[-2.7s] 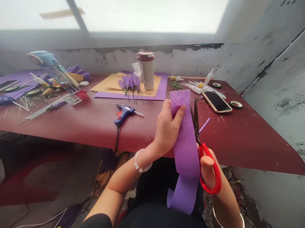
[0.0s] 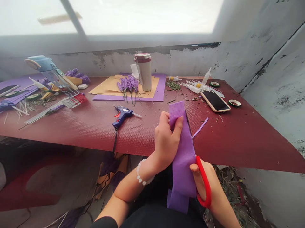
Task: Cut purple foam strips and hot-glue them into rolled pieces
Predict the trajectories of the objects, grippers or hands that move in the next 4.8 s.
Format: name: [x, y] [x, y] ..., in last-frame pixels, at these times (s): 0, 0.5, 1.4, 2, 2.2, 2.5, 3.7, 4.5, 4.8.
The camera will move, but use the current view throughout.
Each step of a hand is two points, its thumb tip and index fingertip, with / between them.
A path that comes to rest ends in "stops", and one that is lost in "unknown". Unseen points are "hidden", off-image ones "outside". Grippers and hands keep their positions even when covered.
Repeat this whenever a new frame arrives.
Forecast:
long purple foam strip: [184, 157] [184, 157] [185, 158] [184, 158] [184, 159] [186, 158] [186, 159] [190, 154] [197, 140]
scissors with red and yellow handles: [196, 156] [197, 156] [197, 157] [199, 156] [205, 152] [201, 154] [199, 152] [206, 135] [224, 97]
left hand: [179, 117]/[174, 125] [181, 118]/[175, 126] [181, 119]/[176, 127] [181, 118]/[175, 126] [182, 119]/[177, 126] [186, 122]/[185, 125] [188, 124]/[185, 130] [188, 119]/[187, 124] [187, 121]/[194, 121]
right hand: [191, 164]/[192, 174] [204, 182]/[183, 168] [193, 166]/[195, 176] [199, 163]/[191, 175] [214, 169]/[186, 167] [211, 174]/[180, 162] [198, 159]/[186, 170] [186, 141]/[197, 150] [197, 107]/[199, 106]

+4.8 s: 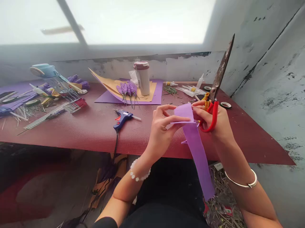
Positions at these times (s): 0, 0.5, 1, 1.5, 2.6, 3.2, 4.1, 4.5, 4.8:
long purple foam strip: [192, 136] [183, 103] [181, 110] [179, 117] [183, 118] [181, 115] [179, 117] [181, 120] [181, 120]
scissors with red and yellow handles: [212, 99] [208, 83] [197, 91] [210, 132] [196, 151] [195, 151] [195, 149] [216, 140] [217, 134]
left hand: [182, 120]/[189, 120] [172, 126]/[187, 120] [181, 128]/[187, 121] [185, 127]/[180, 110] [191, 134]/[184, 111] [189, 135]/[184, 111] [187, 133]/[181, 108] [188, 136]/[181, 111] [189, 138]/[181, 112]
right hand: [190, 107]/[193, 107] [187, 97]/[189, 89] [180, 102]/[183, 98] [226, 143]/[190, 138] [201, 164]/[185, 165] [192, 160]/[186, 166] [202, 165]/[184, 165] [201, 150]/[202, 156] [187, 141]/[200, 146]

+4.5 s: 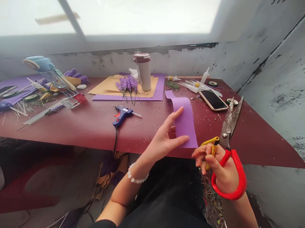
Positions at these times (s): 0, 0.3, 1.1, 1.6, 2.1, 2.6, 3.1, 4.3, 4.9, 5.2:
long purple foam strip: [184, 118] [185, 118] [183, 116] [181, 114] [180, 113] [181, 113] [179, 113] [175, 110] [175, 110] [178, 113]
scissors with red and yellow handles: [224, 142] [225, 136] [210, 148] [195, 160] [193, 159] [193, 160] [193, 160] [192, 160] [197, 160] [196, 158]
left hand: [193, 137]/[184, 108] [193, 139]/[185, 109] [189, 137]/[179, 101] [186, 136]/[176, 98] [186, 133]/[176, 98] [185, 133]/[178, 98] [185, 133]/[176, 98] [183, 129]/[170, 96] [184, 129]/[172, 96] [186, 133]/[175, 98]
right hand: [207, 154]/[207, 159] [190, 142]/[205, 148] [220, 170]/[194, 160] [207, 186]/[180, 171] [213, 193]/[183, 174] [204, 185]/[183, 175] [192, 175]/[184, 180] [208, 194]/[183, 178] [215, 189]/[188, 177] [211, 185]/[188, 176]

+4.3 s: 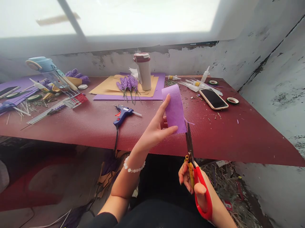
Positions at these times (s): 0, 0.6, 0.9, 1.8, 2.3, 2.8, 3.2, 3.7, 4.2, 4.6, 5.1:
long purple foam strip: [174, 108] [175, 109] [177, 111] [182, 112] [183, 114] [180, 113] [178, 109] [183, 111] [184, 116] [185, 117] [182, 118]
scissors with red and yellow handles: [191, 158] [196, 158] [195, 156] [196, 154] [197, 154] [204, 150] [197, 153] [199, 152] [198, 152] [198, 152] [201, 150]
left hand: [182, 127]/[169, 95] [183, 127]/[171, 95] [185, 131]/[174, 97] [189, 137]/[179, 102] [189, 137]/[180, 103] [187, 135]/[176, 101] [186, 134]/[175, 101] [190, 139]/[179, 103] [191, 139]/[179, 103] [191, 140]/[181, 105] [189, 139]/[178, 103]
right hand: [207, 191]/[182, 175] [213, 186]/[188, 175] [209, 182]/[187, 173] [216, 179]/[186, 169] [213, 180]/[185, 169] [221, 174]/[192, 166] [219, 182]/[187, 170] [214, 181]/[186, 169] [215, 175]/[187, 167] [207, 169]/[189, 168] [212, 173]/[193, 167]

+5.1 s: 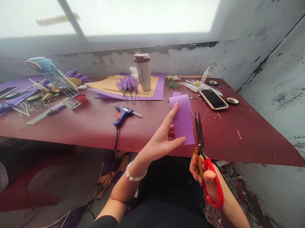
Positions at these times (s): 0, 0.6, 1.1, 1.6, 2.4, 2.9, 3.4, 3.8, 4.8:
long purple foam strip: [183, 118] [184, 119] [185, 119] [183, 119] [182, 121] [177, 120] [177, 120] [183, 124] [177, 121]
scissors with red and yellow handles: [202, 151] [199, 154] [200, 155] [202, 151] [211, 122] [205, 136] [198, 150] [199, 146] [202, 153]
left hand: [189, 139]/[178, 103] [191, 141]/[179, 104] [192, 140]/[179, 104] [191, 141]/[178, 105] [180, 121]/[181, 108] [184, 132]/[179, 103] [183, 131]/[176, 102] [191, 139]/[184, 106] [184, 133]/[176, 105]
right hand: [212, 173]/[193, 167] [212, 182]/[192, 170] [208, 174]/[191, 171] [210, 167]/[194, 168] [183, 134]/[199, 136] unknown

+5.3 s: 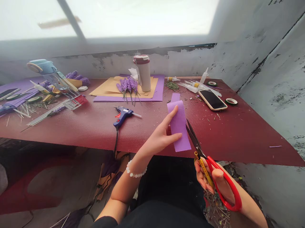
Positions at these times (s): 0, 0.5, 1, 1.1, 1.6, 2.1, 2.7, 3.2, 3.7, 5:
long purple foam strip: [178, 123] [183, 127] [183, 127] [183, 127] [184, 128] [183, 130] [181, 125] [182, 126] stops
scissors with red and yellow handles: [200, 152] [199, 148] [198, 148] [198, 148] [200, 143] [206, 139] [198, 151] [197, 152] [197, 153] hidden
left hand: [186, 135]/[177, 106] [192, 141]/[183, 111] [192, 142]/[182, 112] [191, 141]/[182, 112] [193, 144]/[185, 112] [188, 135]/[184, 114] [188, 131]/[179, 99] [189, 132]/[180, 101] stops
right hand: [220, 169]/[197, 174] [216, 162]/[193, 169] [206, 159]/[190, 166] [202, 157]/[190, 166] [205, 152]/[194, 170] [181, 152]/[197, 156] [222, 175]/[183, 166] [213, 174]/[185, 177] [198, 161]/[186, 184] unknown

